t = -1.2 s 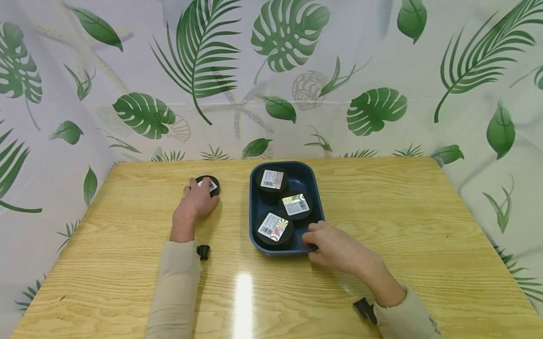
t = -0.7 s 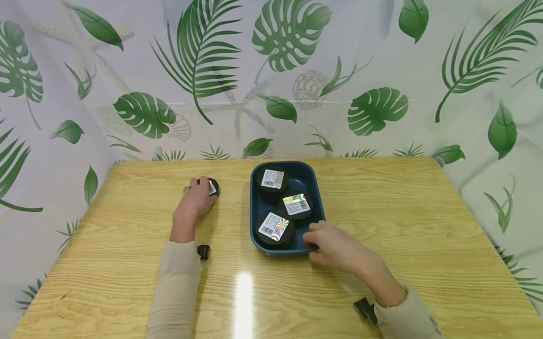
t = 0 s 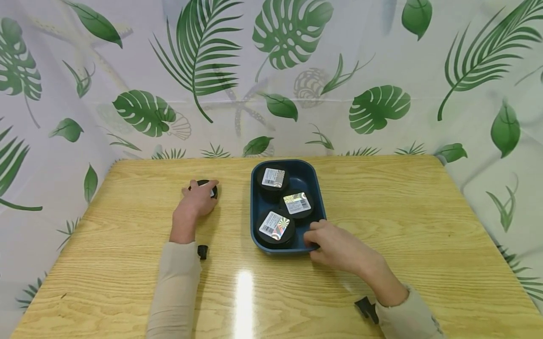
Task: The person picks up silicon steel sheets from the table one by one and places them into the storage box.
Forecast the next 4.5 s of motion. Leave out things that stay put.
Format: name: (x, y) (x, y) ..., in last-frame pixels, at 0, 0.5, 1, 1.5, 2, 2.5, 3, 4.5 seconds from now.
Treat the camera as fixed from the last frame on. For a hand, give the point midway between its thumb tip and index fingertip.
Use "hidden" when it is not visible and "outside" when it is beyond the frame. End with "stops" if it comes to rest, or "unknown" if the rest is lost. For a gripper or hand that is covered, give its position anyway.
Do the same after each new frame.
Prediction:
black round silicon steel sheet with white label: (205, 190) (207, 192) (209, 183) (218, 179) (227, 177) (240, 180) (257, 182) (301, 194)
left hand: (229, 188) (229, 189) (231, 180) (236, 174) (245, 178) (259, 180) (274, 184) (314, 197)

